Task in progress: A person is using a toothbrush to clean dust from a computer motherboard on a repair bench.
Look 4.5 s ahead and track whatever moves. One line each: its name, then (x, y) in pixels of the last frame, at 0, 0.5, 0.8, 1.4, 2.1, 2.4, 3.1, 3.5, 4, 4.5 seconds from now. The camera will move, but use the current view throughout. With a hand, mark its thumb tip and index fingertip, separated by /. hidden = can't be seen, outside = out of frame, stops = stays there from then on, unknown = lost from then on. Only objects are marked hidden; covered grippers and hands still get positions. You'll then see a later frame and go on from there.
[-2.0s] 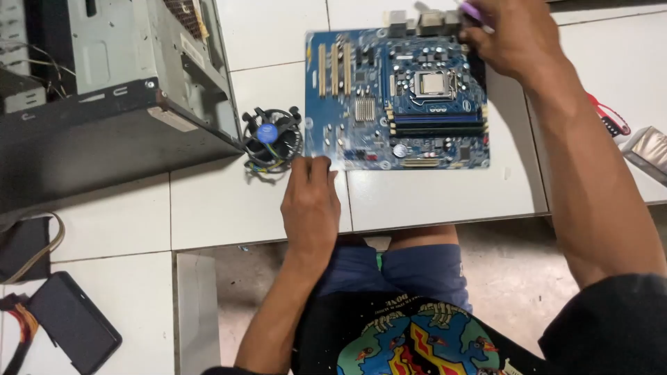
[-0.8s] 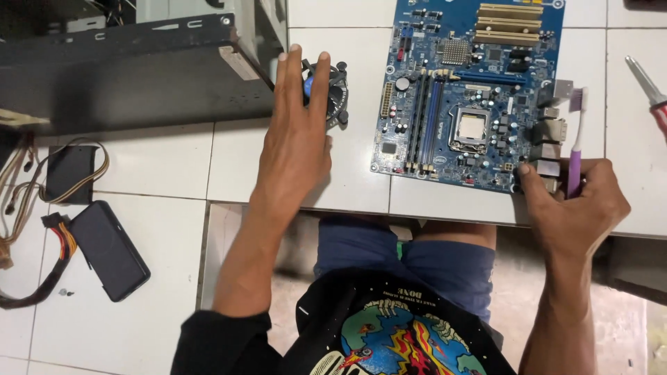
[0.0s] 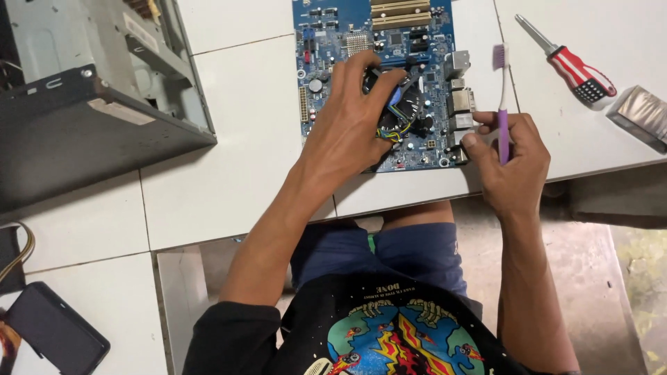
purple and white toothbrush: (503, 107) (510, 112) (428, 113) (430, 112) (526, 88) (498, 104) (487, 105) stops
left hand: (374, 131)/(399, 78) (398, 163)/(398, 75) (362, 141)/(362, 102) (367, 136)/(361, 110) (400, 155)/(406, 151) (411, 157)/(406, 148) (363, 156)/(360, 144) (364, 163)/(363, 153) stops
right hand: (470, 134)/(477, 118) (469, 134)/(485, 124) (426, 138)/(429, 117) (426, 134)/(435, 129) (529, 124)/(534, 94) (510, 135)/(523, 97) (407, 161)/(417, 157) (403, 159)/(402, 158) (415, 159)/(404, 156) (414, 160)/(413, 163)

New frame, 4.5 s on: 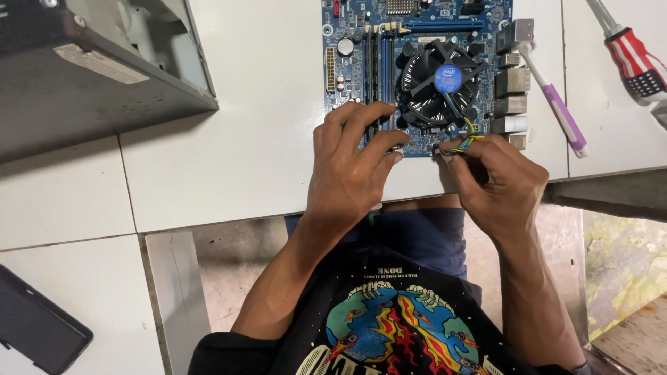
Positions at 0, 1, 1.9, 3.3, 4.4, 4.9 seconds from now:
right hand: (455, 149)/(454, 153) (453, 148)/(453, 148) (436, 148)/(436, 142) (436, 142)/(464, 143) (445, 147)/(456, 147) (446, 143)/(454, 145)

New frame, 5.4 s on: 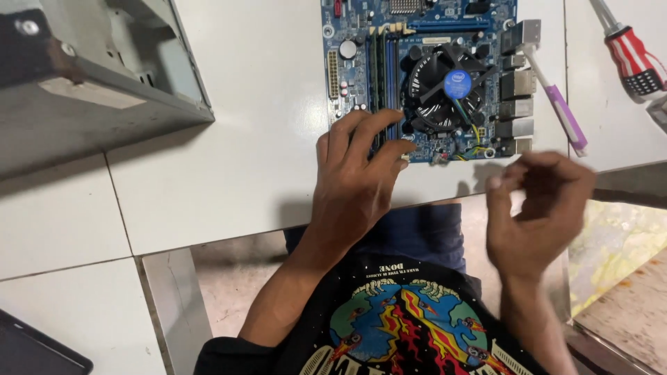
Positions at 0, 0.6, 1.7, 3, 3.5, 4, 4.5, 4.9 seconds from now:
left hand: (399, 158)/(405, 149) (402, 158)/(408, 153) (402, 158)/(407, 150) (417, 127)/(410, 127) (419, 123)/(421, 118) (418, 126)/(413, 130) (433, 129)/(418, 94) (438, 124)/(429, 91)
right hand: (496, 172)/(533, 157) (459, 161)/(464, 147) (454, 154)/(452, 152) (471, 125)/(494, 119) (477, 121)/(494, 115) (479, 123)/(495, 117) (477, 127)/(498, 116) (470, 122)/(501, 114)

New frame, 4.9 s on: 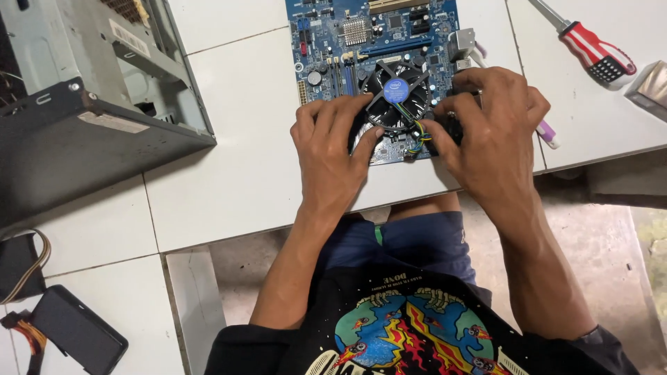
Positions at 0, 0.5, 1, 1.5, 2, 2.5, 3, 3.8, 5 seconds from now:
left hand: (381, 124)/(370, 99) (378, 124)/(366, 98) (376, 125)/(367, 100) (377, 122)/(369, 100) (377, 131)/(363, 102) (375, 130)/(363, 104) (370, 81)/(364, 68) (351, 73)/(368, 59) (356, 69)/(355, 74)
right hand: (422, 122)/(443, 111) (430, 128)/(433, 110) (429, 130)/(438, 108) (427, 117)/(433, 112) (436, 134)/(434, 115) (427, 126)/(437, 115) (432, 74)/(417, 57) (421, 63)/(418, 61) (433, 69)/(420, 59)

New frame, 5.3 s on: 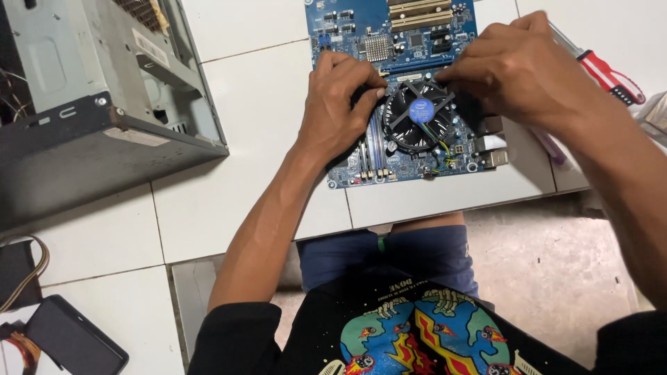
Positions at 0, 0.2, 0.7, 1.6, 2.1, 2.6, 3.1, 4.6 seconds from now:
left hand: (379, 88)/(379, 92) (380, 87)/(377, 93) (380, 89)/(377, 95) (379, 88)/(377, 94) (379, 89)/(377, 94) (381, 88)/(376, 96) (381, 87)/(377, 93) (373, 110)/(395, 81)
right hand: (460, 95)/(442, 79) (446, 78)/(451, 83) (451, 85)/(442, 77) (456, 89)/(440, 76) (458, 92)/(442, 80) (451, 83)/(441, 76) (453, 91)/(434, 68) (452, 91)/(432, 76)

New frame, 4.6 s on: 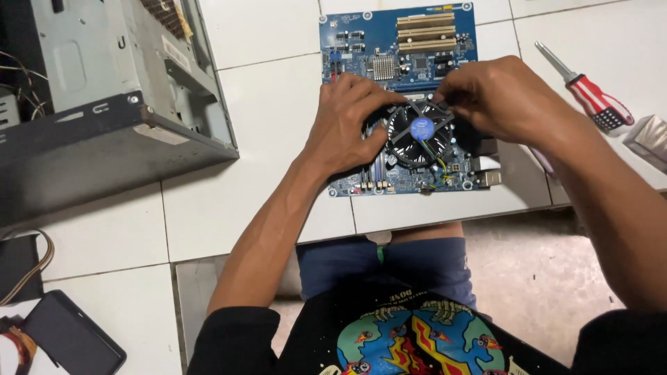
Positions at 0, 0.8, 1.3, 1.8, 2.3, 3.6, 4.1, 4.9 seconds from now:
blue computer motherboard: (402, 99) (402, 99) (402, 99) (402, 99) (402, 99) (402, 99) (402, 99) (414, 89)
purple and white toothbrush: (541, 159) (541, 159) (541, 159) (541, 159) (541, 159) (541, 159) (559, 131) (613, 129)
left hand: (378, 126)/(400, 101) (378, 118)/(395, 106) (379, 118)/(395, 107) (376, 121)/(394, 107) (374, 121)/(395, 107) (387, 109)/(388, 100) (418, 198)/(383, 130) (407, 163)/(372, 107)
right hand: (454, 113)/(435, 98) (441, 104)/(438, 99) (454, 111)/(442, 99) (442, 100)/(449, 106) (463, 115)/(441, 98) (482, 157)/(495, 125) (550, 160)/(556, 131) (545, 140)/(553, 137)

